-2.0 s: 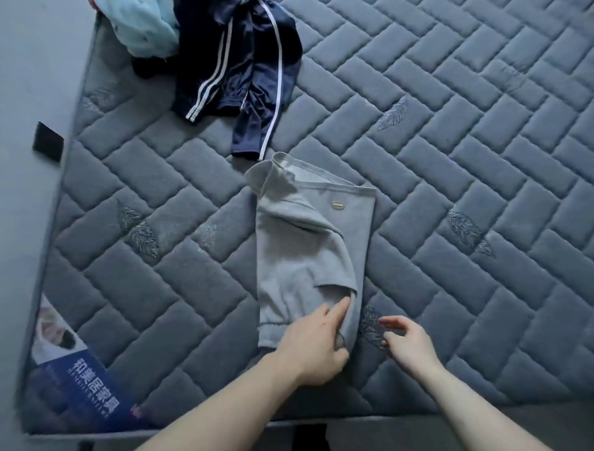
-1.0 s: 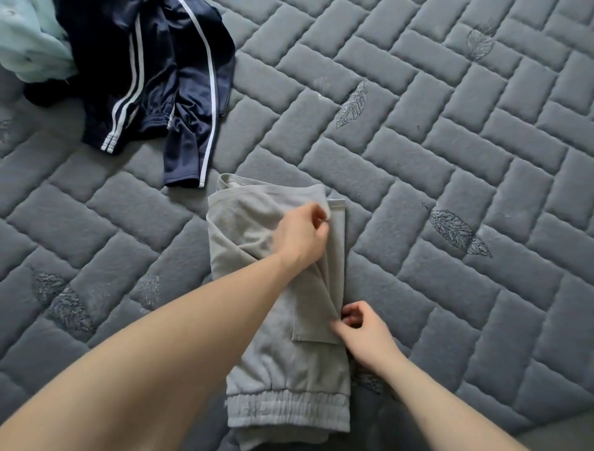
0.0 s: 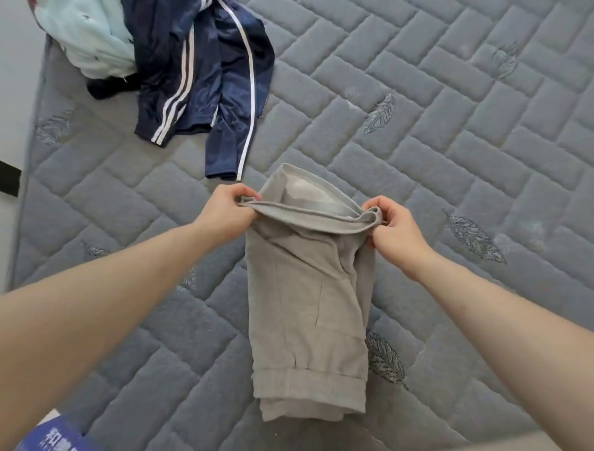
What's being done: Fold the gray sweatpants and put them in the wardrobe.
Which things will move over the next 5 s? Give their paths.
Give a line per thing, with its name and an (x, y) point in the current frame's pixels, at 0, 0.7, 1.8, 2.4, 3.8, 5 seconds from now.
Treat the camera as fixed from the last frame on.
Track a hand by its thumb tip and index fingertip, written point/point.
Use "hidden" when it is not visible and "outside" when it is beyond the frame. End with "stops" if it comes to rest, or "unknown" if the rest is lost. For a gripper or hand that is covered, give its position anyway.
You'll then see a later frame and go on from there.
gray sweatpants: (309, 293) (324, 337) (321, 365) (321, 368) (351, 418) hidden
left hand: (254, 211)/(260, 203) (271, 269)/(268, 260) outside/(276, 421) (296, 328)/(300, 296) (302, 406)/(288, 366) unknown
right hand: (378, 234)/(361, 221) (419, 297)/(391, 294) outside/(358, 430) (354, 342)/(364, 295) (398, 444)/(400, 407) unknown

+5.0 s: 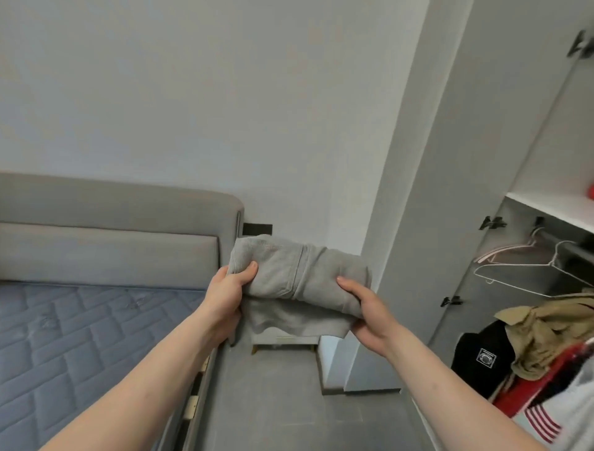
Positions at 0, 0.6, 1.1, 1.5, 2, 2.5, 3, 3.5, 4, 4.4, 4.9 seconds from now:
gray sweatpants: (299, 284) (414, 193) (498, 173) (577, 165) outside outside outside outside outside hidden hidden
left hand: (258, 265)/(258, 264) (381, 181)/(381, 181) (476, 161)/(472, 165) (550, 153)/(537, 151) (583, 180)/(575, 167) (585, 207)/(591, 190) (581, 202)/(593, 189) (572, 203)/(571, 195) (447, 220)/(458, 206) (288, 249)/(293, 233) (147, 311)/(138, 291)
right hand: (334, 281)/(323, 280) (443, 194)/(436, 198) (544, 172)/(548, 183) outside outside outside outside outside (499, 207)/(504, 204) (328, 237)/(324, 226) (192, 270)/(178, 258)

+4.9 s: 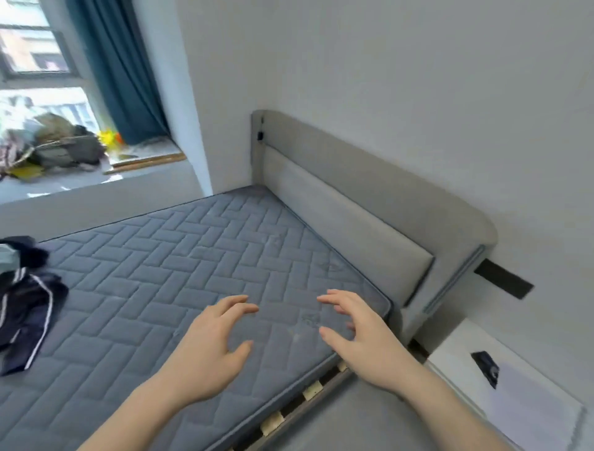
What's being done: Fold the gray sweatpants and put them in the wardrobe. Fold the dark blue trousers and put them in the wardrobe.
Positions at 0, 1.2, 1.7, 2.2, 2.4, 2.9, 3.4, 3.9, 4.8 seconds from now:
dark blue trousers with white stripes: (26, 314) (26, 314) (26, 314) (26, 314) (26, 314) (26, 314) outside outside outside
left hand: (249, 342)/(258, 310) outside outside outside outside outside outside outside outside
right hand: (322, 329)/(316, 301) outside outside outside outside outside/(4, 362) outside outside outside

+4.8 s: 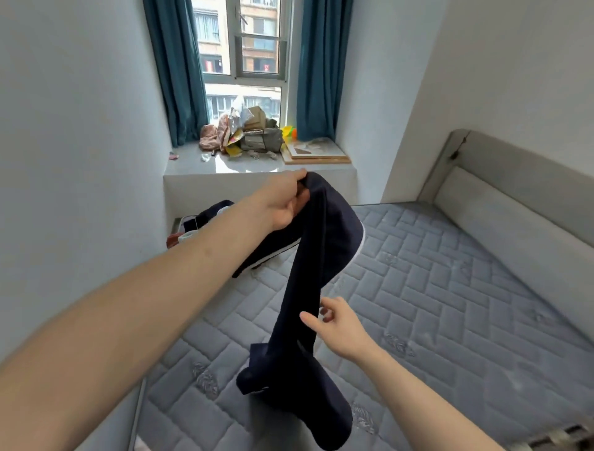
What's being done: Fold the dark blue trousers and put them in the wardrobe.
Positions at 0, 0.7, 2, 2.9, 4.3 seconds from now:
dark blue trousers with white stripes: (302, 302) (320, 325) (269, 344) (282, 397) (303, 226)
left hand: (305, 175)/(309, 179) (309, 411)/(290, 356) (282, 250)/(273, 246) (242, 359)/(218, 370) (256, 219)/(253, 217)
right hand: (302, 314)/(303, 306) (320, 242)/(317, 250) (267, 339)/(278, 326) (332, 374)/(332, 379) (353, 215)/(347, 211)

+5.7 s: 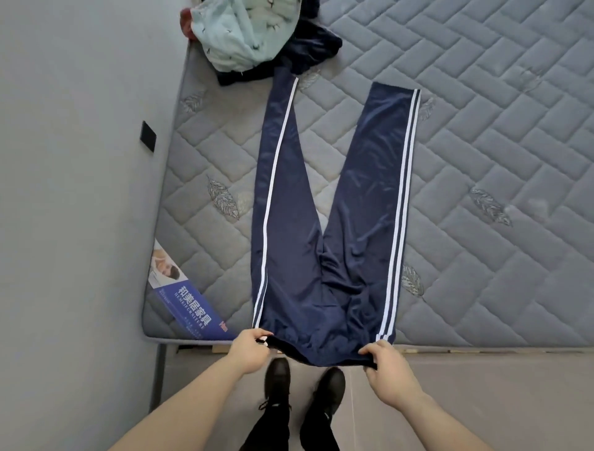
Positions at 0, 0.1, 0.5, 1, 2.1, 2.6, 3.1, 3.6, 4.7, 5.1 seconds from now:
dark blue trousers with white stripes: (327, 251) (328, 249) (326, 255) (353, 244) (355, 234) (358, 229) (353, 219) (368, 216) (365, 202) (364, 206)
left hand: (261, 350)/(273, 338) (260, 354)/(268, 341) (277, 348)/(270, 322) (378, 344)/(383, 303) (311, 273)/(306, 245) (316, 228)/(297, 196) (315, 232)/(300, 195) (317, 231)/(301, 176) (319, 229)/(296, 175) (319, 228)/(296, 174)
right hand: (369, 369)/(357, 354) (366, 380)/(357, 361) (364, 372)/(388, 358) (373, 367)/(375, 343) (389, 275)/(387, 276) (384, 254)/(392, 245) (354, 200)/(354, 203) (390, 223)/(393, 218) (402, 122)/(403, 115) (388, 138)/(387, 147)

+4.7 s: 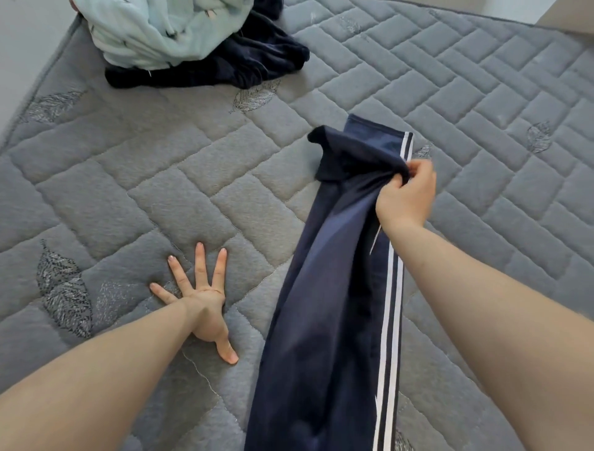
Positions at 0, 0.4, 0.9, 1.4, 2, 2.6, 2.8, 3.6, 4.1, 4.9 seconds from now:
dark blue trousers with white stripes: (334, 307) (332, 307) (337, 301) (338, 303) (335, 311) (331, 326) (331, 326) (337, 361) (336, 391) (354, 366)
right hand: (402, 179)/(403, 168) (375, 199)/(373, 214) (382, 148)/(397, 136) (385, 197)/(400, 148) (366, 230)/(397, 208) (359, 328)/(385, 302) (364, 343)/(396, 315) outside outside outside

